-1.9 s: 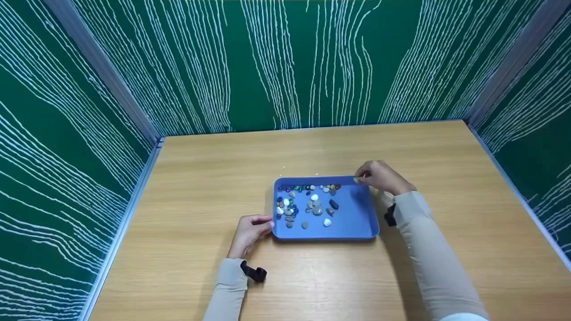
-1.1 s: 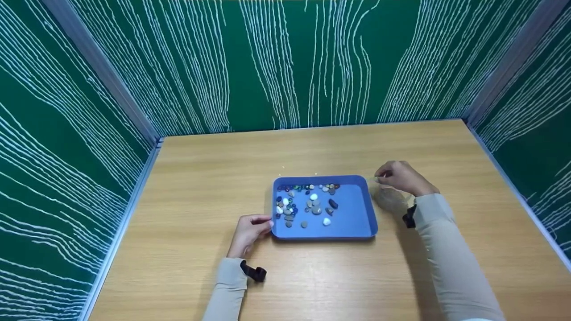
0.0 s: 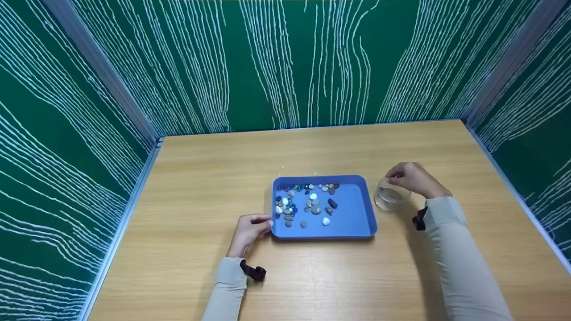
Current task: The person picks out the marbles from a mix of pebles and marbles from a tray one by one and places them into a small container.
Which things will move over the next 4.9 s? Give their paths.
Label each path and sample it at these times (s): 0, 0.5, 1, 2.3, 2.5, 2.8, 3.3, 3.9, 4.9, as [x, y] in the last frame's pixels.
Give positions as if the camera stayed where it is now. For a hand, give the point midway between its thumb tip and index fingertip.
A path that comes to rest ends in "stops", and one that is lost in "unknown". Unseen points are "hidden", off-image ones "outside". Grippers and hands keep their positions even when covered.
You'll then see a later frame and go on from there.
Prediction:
right hand: [398, 178] [397, 178] [391, 177] [360, 174] [354, 174] [346, 175] [333, 181] [318, 189] [305, 200]

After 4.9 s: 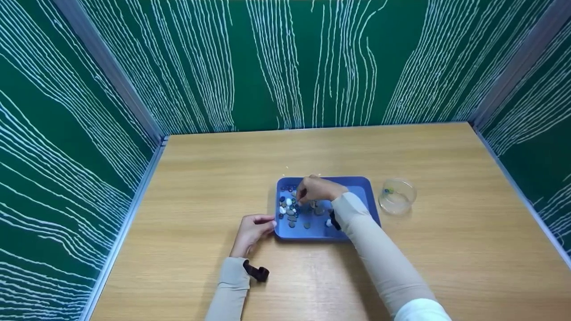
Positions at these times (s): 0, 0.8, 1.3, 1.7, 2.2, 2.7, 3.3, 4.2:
blue glass marble: [298, 210] [298, 210] [299, 211] [299, 211] [300, 211] [303, 208] [309, 206] [323, 199]
right hand: [309, 201] [308, 208] [312, 211] [311, 212] [312, 210] [314, 207] [320, 203] [334, 197]

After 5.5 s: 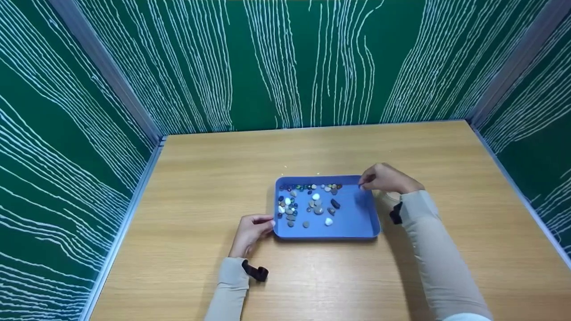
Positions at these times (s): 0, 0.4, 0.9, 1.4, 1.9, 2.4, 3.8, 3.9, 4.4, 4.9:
blue glass marble: [361, 187] [373, 187] [387, 187] [390, 188] [391, 187] hidden hidden hidden hidden hidden
right hand: [372, 186] [384, 185] [398, 185] [403, 186] [404, 185] [400, 184] [370, 176] [367, 176] [353, 177] [342, 179]

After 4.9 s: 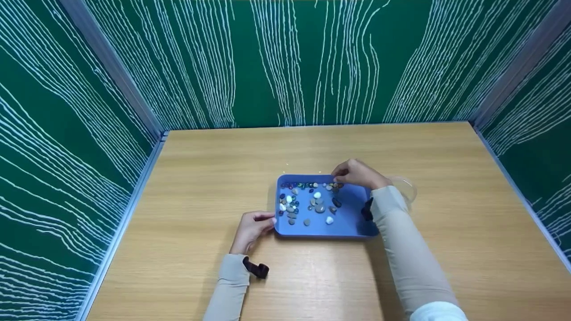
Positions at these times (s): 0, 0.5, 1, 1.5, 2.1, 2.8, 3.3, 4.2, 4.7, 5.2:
teal glass marble: [307, 185] [307, 185] [307, 185] [307, 185] [307, 185] [304, 187] [304, 190] [308, 189] [318, 188] [329, 186]
right hand: [345, 177] [335, 178] [325, 181] [319, 183] [315, 184] [314, 186] [315, 191] [319, 189] [329, 185] [340, 183]

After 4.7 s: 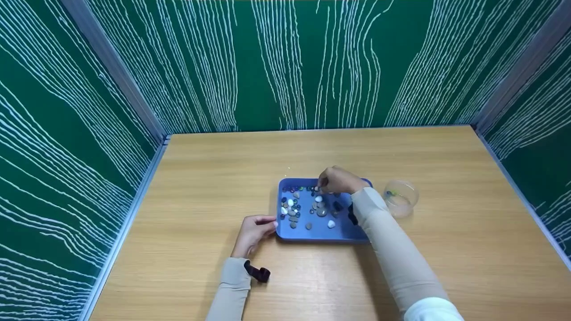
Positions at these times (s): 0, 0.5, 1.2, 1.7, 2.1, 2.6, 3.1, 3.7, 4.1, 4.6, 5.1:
teal glass marble: [319, 192] [331, 189] [355, 184] [371, 183] [383, 185] [390, 186] [394, 187] hidden hidden hidden hidden
right hand: [331, 189] [342, 187] [366, 182] [383, 182] [395, 184] [402, 186] [405, 185] [397, 185] [384, 182] [364, 181] [344, 184]

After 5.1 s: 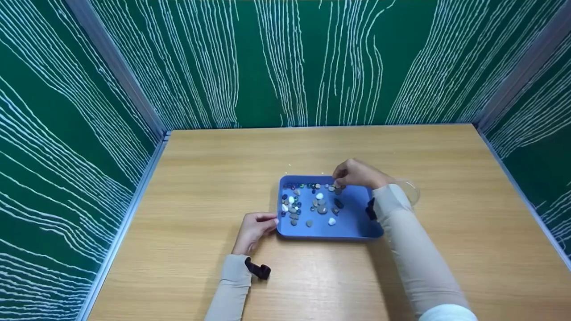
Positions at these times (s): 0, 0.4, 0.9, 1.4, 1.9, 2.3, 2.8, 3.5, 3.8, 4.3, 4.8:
dark green glass marble: [299, 204] [299, 204] [299, 204] [299, 204] [299, 204] [299, 205] [299, 205] [302, 204] [305, 202] [314, 198] [326, 194]
right hand: [345, 181] [332, 186] [316, 192] [308, 198] [309, 203] [310, 205] [310, 205] [313, 203] [317, 201] [324, 197] [337, 192]

